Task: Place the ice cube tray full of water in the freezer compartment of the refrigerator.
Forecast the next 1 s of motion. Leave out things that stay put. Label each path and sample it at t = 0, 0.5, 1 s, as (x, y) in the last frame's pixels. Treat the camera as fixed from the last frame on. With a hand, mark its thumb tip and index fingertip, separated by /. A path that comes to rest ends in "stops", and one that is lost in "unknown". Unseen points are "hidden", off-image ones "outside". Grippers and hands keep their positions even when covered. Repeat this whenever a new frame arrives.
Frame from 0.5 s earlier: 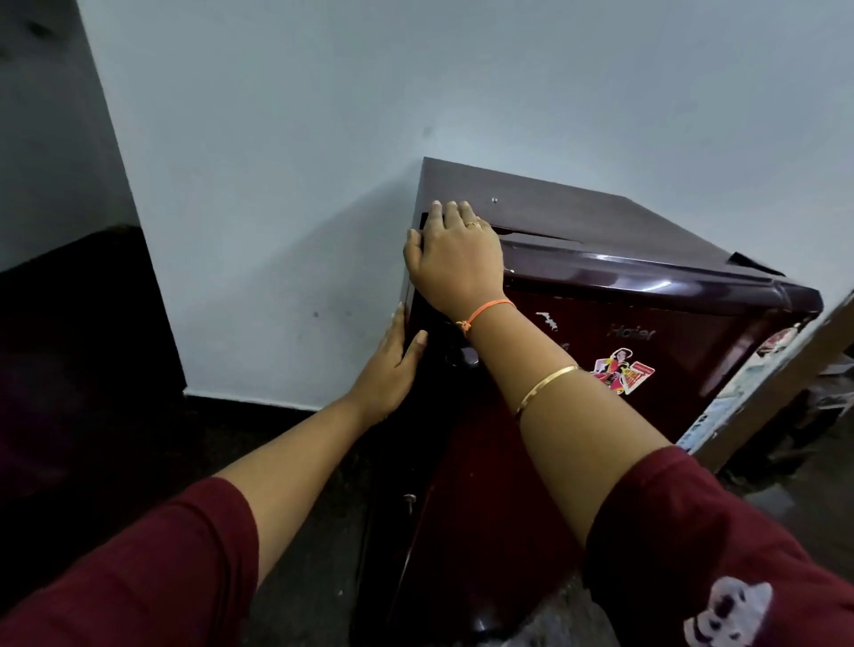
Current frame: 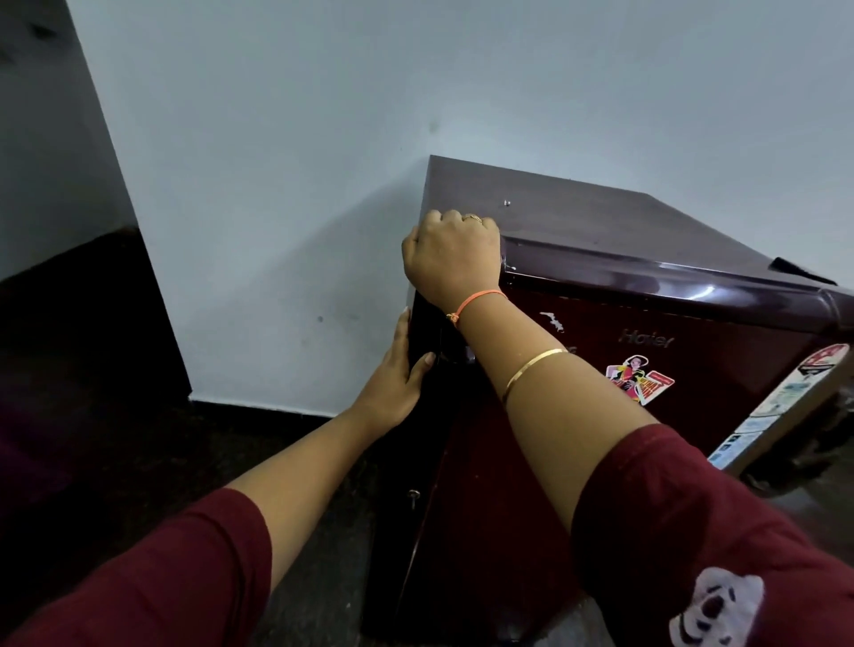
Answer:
maroon refrigerator door: (574, 427) (575, 431) (587, 466)
left hand: (435, 348)/(410, 303) (435, 352)/(409, 309) (442, 405)/(422, 341)
right hand: (422, 234)/(440, 246) (421, 228)/(440, 233) (427, 285)/(438, 231)

